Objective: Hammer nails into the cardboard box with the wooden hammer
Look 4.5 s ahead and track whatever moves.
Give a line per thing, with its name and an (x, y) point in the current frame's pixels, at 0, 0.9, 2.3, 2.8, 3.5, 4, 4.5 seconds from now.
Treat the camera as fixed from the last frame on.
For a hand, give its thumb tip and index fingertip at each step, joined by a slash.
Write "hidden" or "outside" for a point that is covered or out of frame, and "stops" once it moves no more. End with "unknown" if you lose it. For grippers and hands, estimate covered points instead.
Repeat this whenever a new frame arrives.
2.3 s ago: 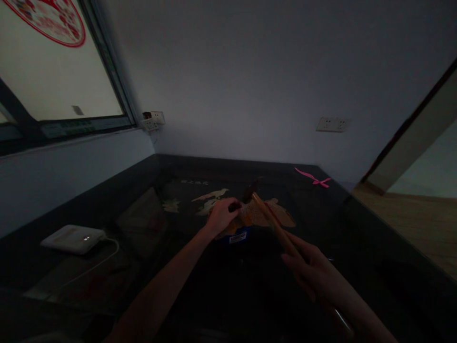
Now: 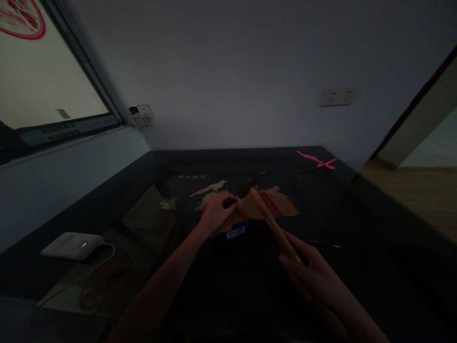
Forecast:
wooden-handled hammer: (276, 228) (272, 224) (295, 227) (283, 233) (279, 233) (294, 231) (306, 228)
left hand: (235, 204)/(237, 202) (235, 204)/(237, 202) (222, 192)/(225, 188) (235, 203)/(236, 201) (235, 204)/(235, 202) (234, 205)/(234, 198) (259, 261)/(258, 255)
right hand: (278, 252)/(274, 229) (277, 253)/(271, 225) (294, 250)/(285, 233) (282, 260)/(276, 227) (279, 262)/(269, 228) (293, 252)/(284, 224) (305, 248)/(295, 225)

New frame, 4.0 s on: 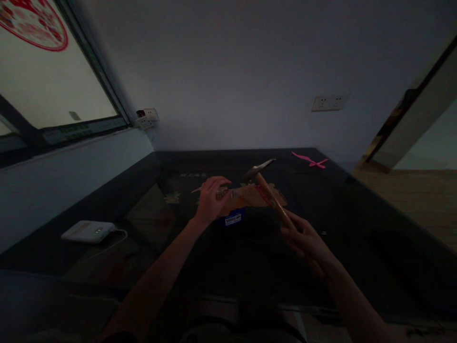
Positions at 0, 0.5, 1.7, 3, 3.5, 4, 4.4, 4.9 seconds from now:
wooden-handled hammer: (281, 212) (291, 210) (283, 208) (264, 203) (262, 208) (266, 210) (269, 206) (266, 206)
left hand: (232, 193)/(232, 187) (253, 243)/(253, 238) (236, 190)/(236, 189) (238, 192)/(238, 191) stops
right hand: (279, 228)/(274, 208) (288, 225)/(282, 209) (282, 225)/(281, 212) (266, 227)/(264, 207) (266, 229)/(262, 208) (269, 230)/(266, 211) stops

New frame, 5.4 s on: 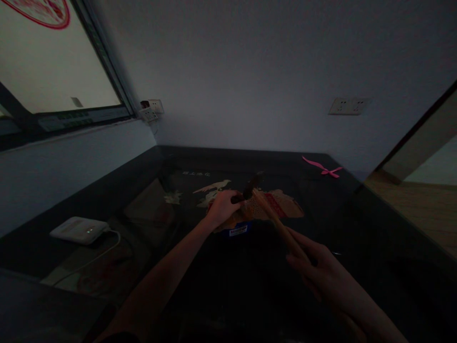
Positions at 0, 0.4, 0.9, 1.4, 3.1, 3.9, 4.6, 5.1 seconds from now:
wooden-handled hammer: (280, 228) (277, 228) (282, 226) (282, 225) (298, 250) stops
left hand: (244, 202)/(245, 202) (243, 203)/(245, 200) (244, 203)/(245, 201) (244, 202)/(244, 201) (223, 205)/(223, 203) stops
right hand: (287, 253)/(279, 225) (286, 255)/(277, 227) (285, 255)/(278, 226) (283, 256)/(279, 225) (301, 283)/(292, 245) stops

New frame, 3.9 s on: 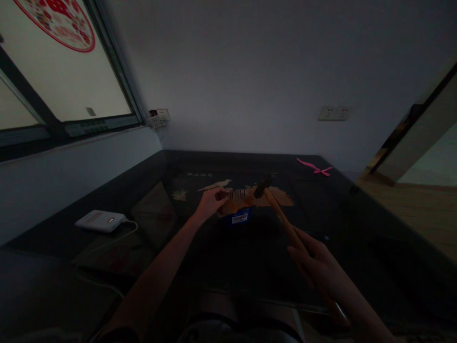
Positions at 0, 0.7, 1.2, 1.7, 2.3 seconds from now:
wooden-handled hammer: (286, 225) (286, 225) (287, 225) (288, 226) (302, 237)
left hand: (228, 198)/(228, 195) (228, 196)/(228, 196) (228, 196)/(228, 195) (228, 197)/(228, 195) (208, 195)/(207, 190)
right hand: (287, 243)/(283, 225) (286, 244)/(283, 226) (286, 244)/(282, 225) (289, 246)/(285, 227) (302, 264)/(301, 238)

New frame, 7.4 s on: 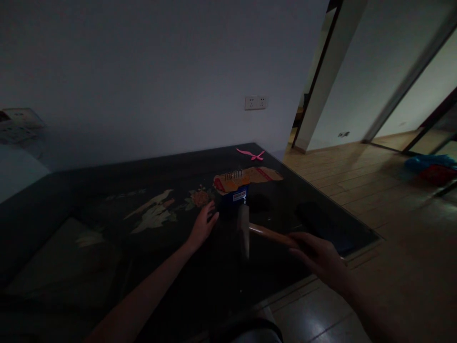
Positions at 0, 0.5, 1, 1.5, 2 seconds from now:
wooden-handled hammer: (276, 237) (251, 220) (249, 219) (246, 216) (244, 216)
left hand: (218, 213)/(216, 202) (221, 227)/(225, 213) (223, 230)/(226, 216) stops
right hand: (291, 247)/(286, 239) (263, 222)/(260, 216) (258, 219)/(257, 213) (254, 215)/(252, 211) (250, 203)/(248, 198)

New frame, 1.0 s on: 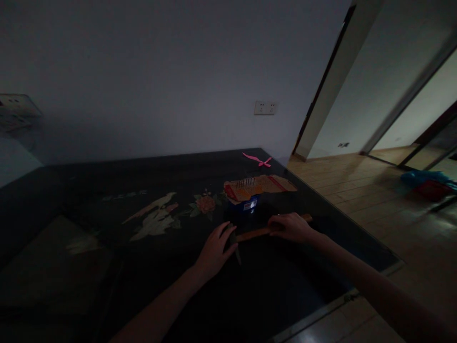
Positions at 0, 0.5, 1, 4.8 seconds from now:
left hand: (235, 244)/(237, 228) (237, 244)/(236, 226) (236, 245)/(236, 227) (176, 228)/(193, 224)
right hand: (271, 232)/(269, 225) (266, 227)/(264, 222) (262, 213)/(259, 207) (165, 283)/(157, 270)

